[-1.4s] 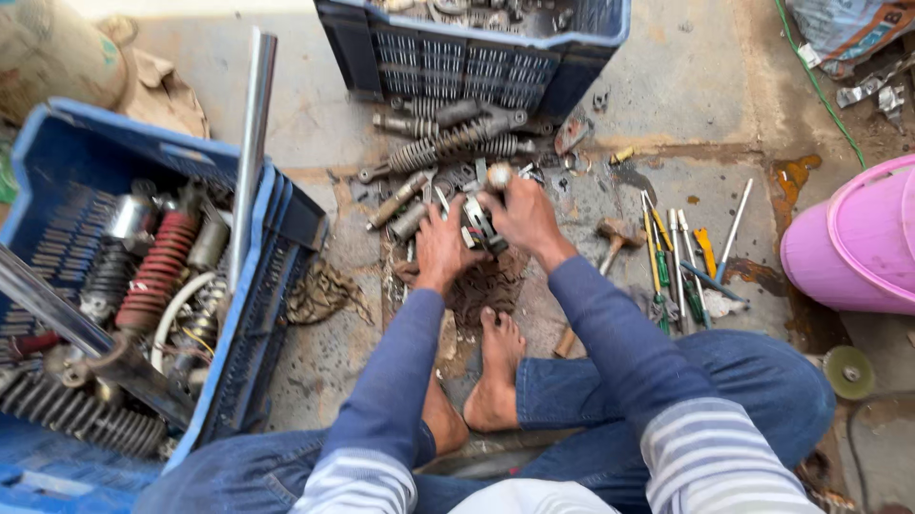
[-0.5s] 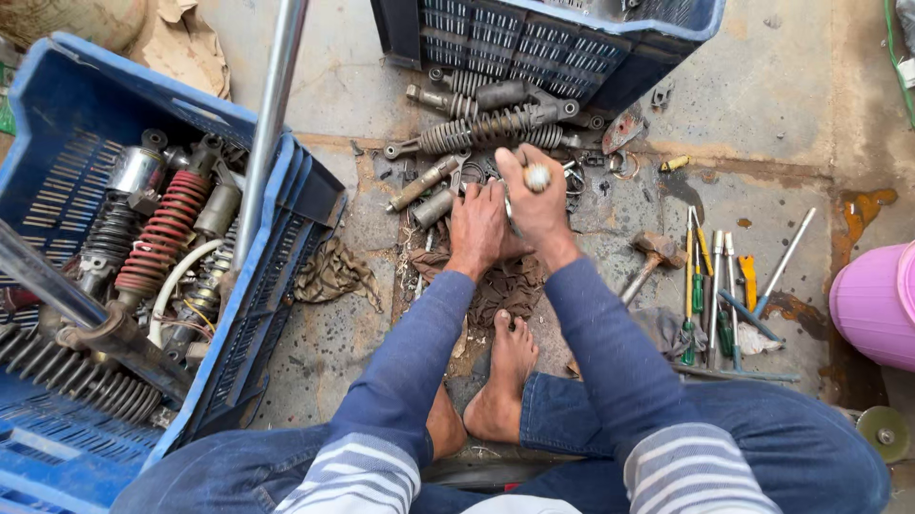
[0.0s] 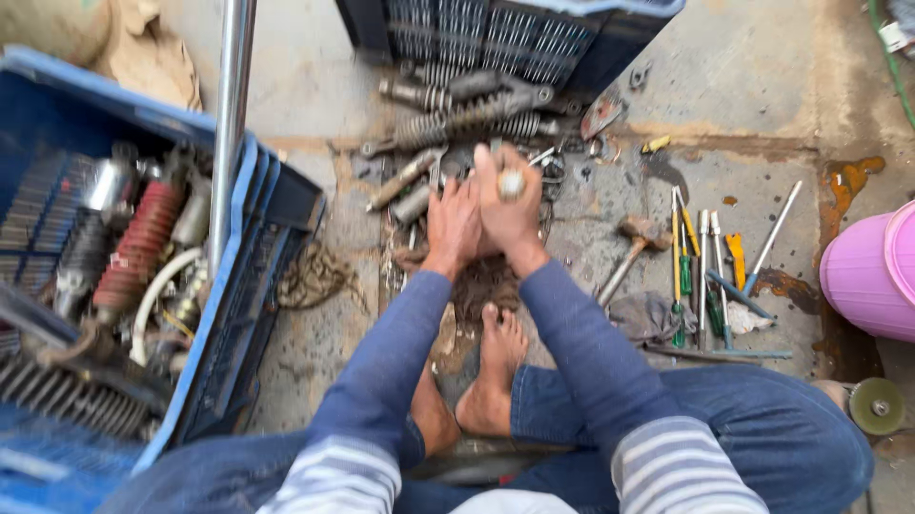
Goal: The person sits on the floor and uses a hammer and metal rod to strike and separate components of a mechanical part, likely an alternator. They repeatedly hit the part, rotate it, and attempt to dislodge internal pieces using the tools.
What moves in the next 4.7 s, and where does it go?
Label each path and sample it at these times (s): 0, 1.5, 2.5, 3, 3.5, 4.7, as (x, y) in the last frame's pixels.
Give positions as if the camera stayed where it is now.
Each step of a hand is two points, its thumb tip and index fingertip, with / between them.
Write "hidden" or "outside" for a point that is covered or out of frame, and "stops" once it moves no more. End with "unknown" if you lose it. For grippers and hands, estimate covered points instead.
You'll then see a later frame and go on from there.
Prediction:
silver motor assembly: (472, 214) (487, 195) (494, 210) (497, 211) (492, 192) (488, 202)
long metal rod with flared head: (509, 191) (527, 150) (537, 163) (537, 163) (539, 139) (542, 172)
hammer: (623, 267) (623, 267) (623, 267) (623, 267) (623, 267) (635, 250)
left hand: (493, 219)/(476, 176) (515, 212)/(491, 169) (519, 213)/(494, 184) (524, 214)/(498, 183) (523, 211)/(500, 174) (520, 229)/(473, 183)
right hand: (482, 147)/(493, 175) (504, 106)/(509, 130) (477, 321)/(478, 305) (530, 293)/(530, 270) (521, 144)/(521, 152) (618, 230)/(625, 242)

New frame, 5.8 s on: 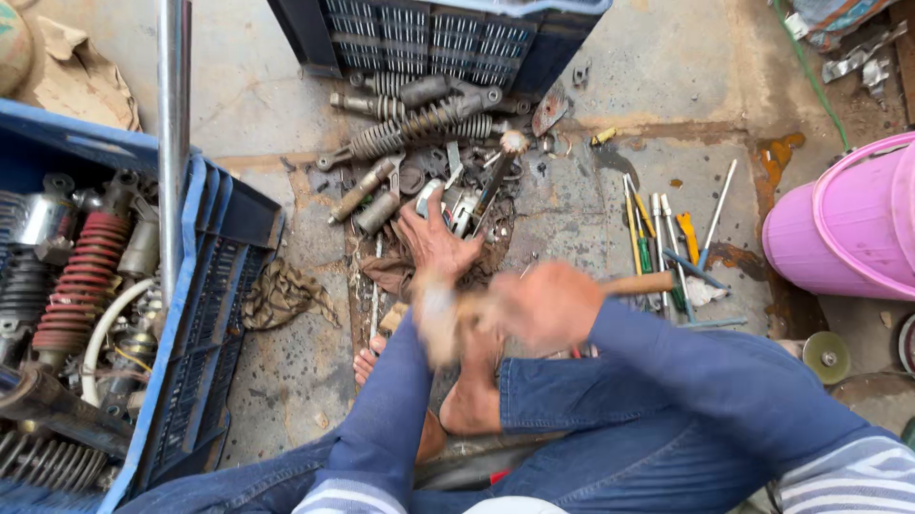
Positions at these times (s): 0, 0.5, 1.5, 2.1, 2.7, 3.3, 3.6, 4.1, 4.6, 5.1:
long metal rod with flared head: (495, 177) (495, 177) (495, 177) (495, 177) (495, 177) (495, 177) (495, 177) (495, 177) (496, 166) (473, 172)
hammer: (500, 303) (635, 157) (536, 191) (544, 185) (525, 194) (591, 150) (567, 190) (596, 236) (605, 271) (605, 271)
left hand: (481, 225)/(437, 182) (483, 232)/(442, 184) (485, 230)/(435, 182) (485, 220)/(439, 177) (485, 218)/(440, 180) (489, 221)/(446, 179) (486, 221)/(441, 180) (486, 219)/(444, 177) (490, 230)/(469, 172) (483, 219)/(462, 179)
right hand: (491, 306)/(511, 287) (631, 154)/(641, 185) (530, 217)/(558, 222) (552, 193)/(568, 201) (519, 229)/(537, 236) (585, 167)/(600, 180) (564, 195)/(582, 211) (587, 245)/(606, 251) (493, 158)/(500, 159) (472, 165)/(483, 160)

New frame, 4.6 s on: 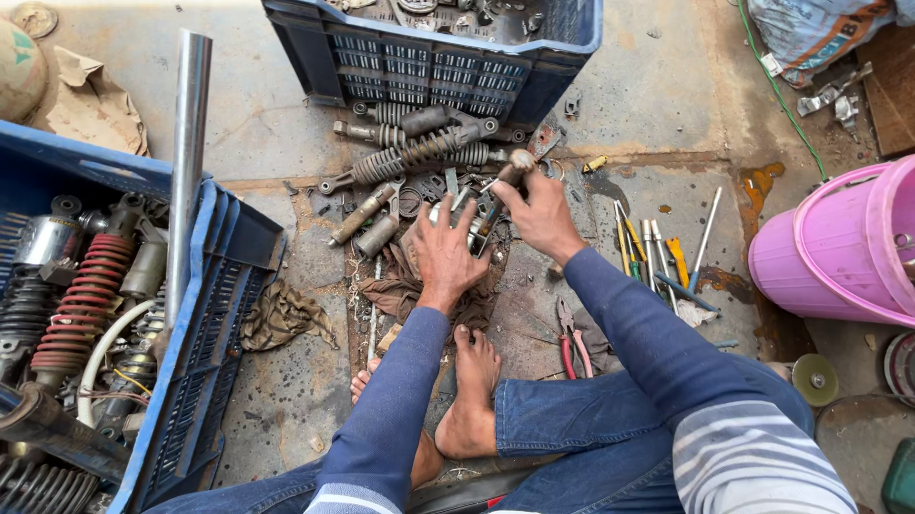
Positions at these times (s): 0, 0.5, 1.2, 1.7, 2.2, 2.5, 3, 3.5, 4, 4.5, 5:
silver motor assembly: (463, 227) (454, 227) (457, 243) (463, 244) (467, 249) (456, 250) (440, 280) stops
long metal rod with flared head: (502, 191) (484, 200) (427, 174) stops
left hand: (489, 253)/(470, 195) (484, 242)/(464, 202) (468, 248)/(421, 224) (467, 232)/(415, 241) (462, 226)/(415, 228) (447, 249)/(410, 239) (561, 417)/(543, 398) outside outside (277, 363)/(284, 353) (278, 330)/(281, 319)
right hand: (496, 183)/(502, 184) (475, 189)/(486, 185) (487, 261)/(511, 242) (491, 269)/(498, 228) (493, 258)/(502, 223) (490, 266)/(492, 227) (493, 253)/(502, 217) (739, 107)/(730, 106) (785, 109)/(815, 70) (742, 224)/(755, 191) (840, 242)/(863, 215)

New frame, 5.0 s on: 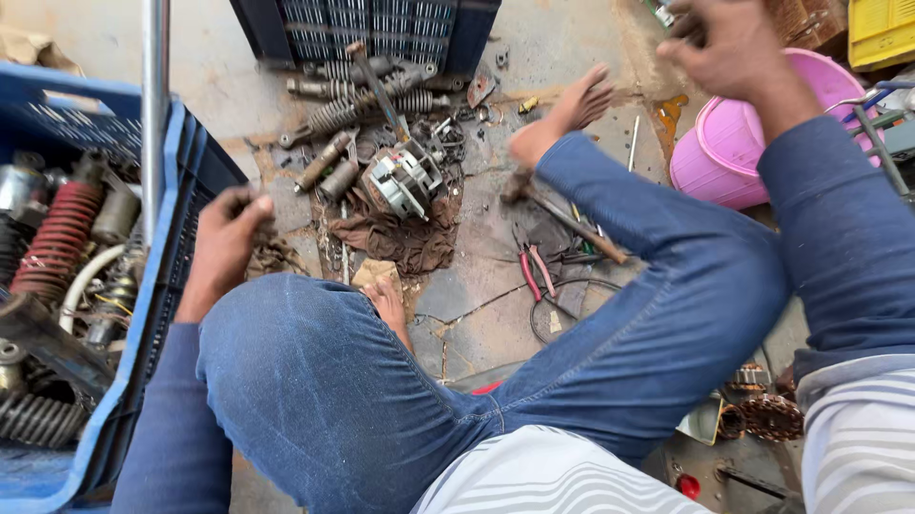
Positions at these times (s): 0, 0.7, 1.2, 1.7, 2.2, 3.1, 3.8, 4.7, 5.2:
silver motor assembly: (402, 181) (402, 181) (403, 169) (398, 182) (402, 182) (393, 205) (374, 207) (359, 222) (346, 181)
left hand: (268, 203)/(268, 202) (353, 263)/(332, 245) (415, 228)/(365, 160) (409, 206)/(366, 150) (414, 204)/(363, 148) (407, 213)/(364, 149) (407, 207)/(364, 138) (411, 202)/(395, 170) (472, 156)/(462, 89)
right hand: (662, 51)/(672, 31) (547, 134)/(544, 114) (511, 183)/(508, 167) (431, 198)/(437, 187) (442, 165)/(445, 169) (530, 169)/(529, 161) (613, 106)/(606, 101) (602, 122)/(592, 122) (698, 155)/(701, 145)

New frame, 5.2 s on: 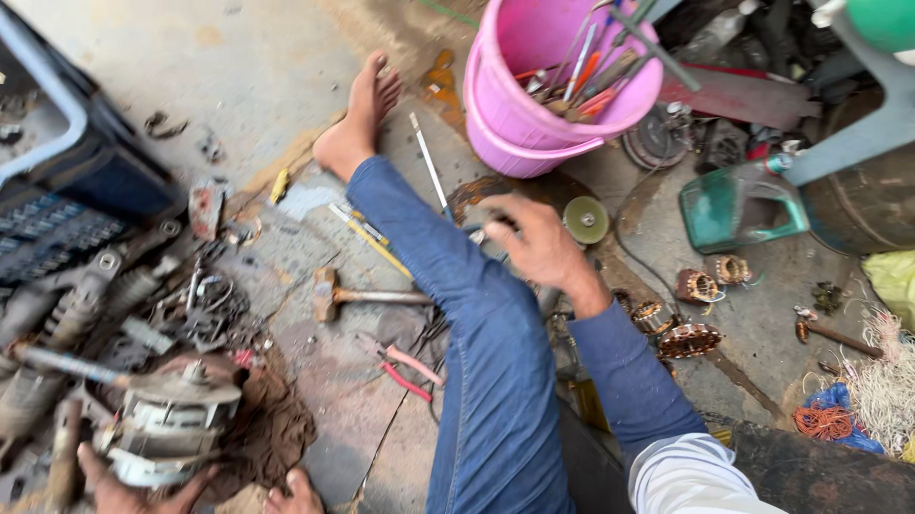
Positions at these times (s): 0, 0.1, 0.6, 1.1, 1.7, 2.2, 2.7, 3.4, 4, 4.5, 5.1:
silver motor assembly: (172, 425) (165, 440) (148, 418) stops
pink bucket of tools: (558, 79) (558, 79) (543, 77) (514, 84) (523, 89) (537, 95) (541, 92) (544, 93) (532, 66) (515, 67) (338, 235)
short rusty chisel: hidden hidden hidden hidden hidden hidden hidden hidden hidden (486, 10) (202, 276)
left hand: (245, 392)/(163, 329) (294, 280)/(273, 209) (305, 171)/(359, 127) (362, 285)/(352, 235) (496, 189)/(475, 94) (508, 195)/(482, 152) (516, 193)/(491, 150) (520, 194)/(504, 147) (519, 184)/(501, 138) (510, 180)/(499, 120) (242, 324)/(217, 292)
right hand: (489, 224)/(484, 203) (518, 193)/(522, 175) (528, 153)/(562, 126) (525, 160)/(555, 141) (513, 195)/(537, 175) (524, 208)/(536, 181) (505, 88)/(492, 69) (486, 107)/(489, 104) (477, 89)/(472, 81) outside (193, 294)/(186, 259)

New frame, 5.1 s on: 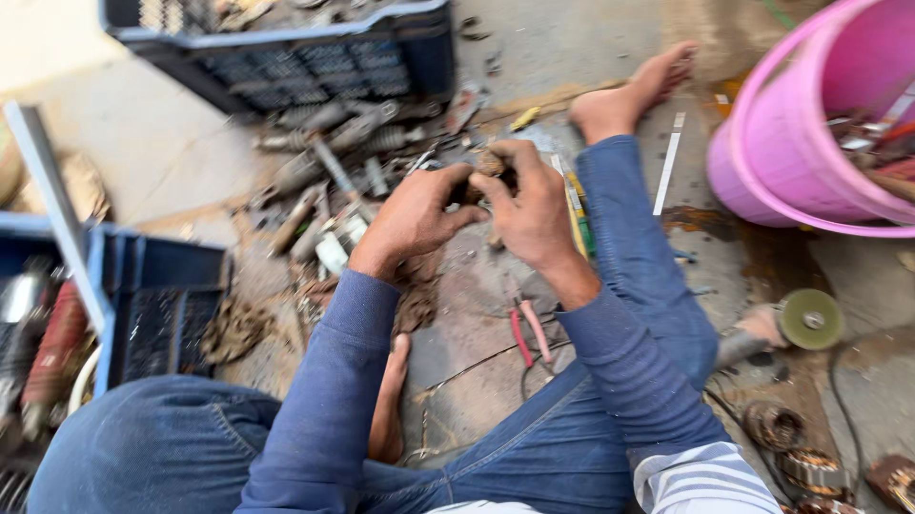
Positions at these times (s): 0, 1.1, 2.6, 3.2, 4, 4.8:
silver motor assembly: (346, 240) (368, 251) (374, 252) (386, 257) (368, 247) (369, 247)
hammer: (543, 261) (543, 261) (543, 261) (543, 261) (543, 261) (497, 240)
short rusty chisel: (486, 166) (362, 276) (361, 275) (331, 253) (371, 280) (375, 276)
left hand: (481, 219)/(478, 183) (380, 271)/(370, 257) (378, 271)/(366, 254) (358, 255)/(343, 242) (388, 269)/(378, 258) (389, 270)/(378, 251)
right hand: (477, 175)/(494, 146) (464, 258)/(472, 234) (414, 274)/(409, 256) (419, 278)/(415, 258) (464, 258)/(472, 249) (501, 241)/(510, 248)

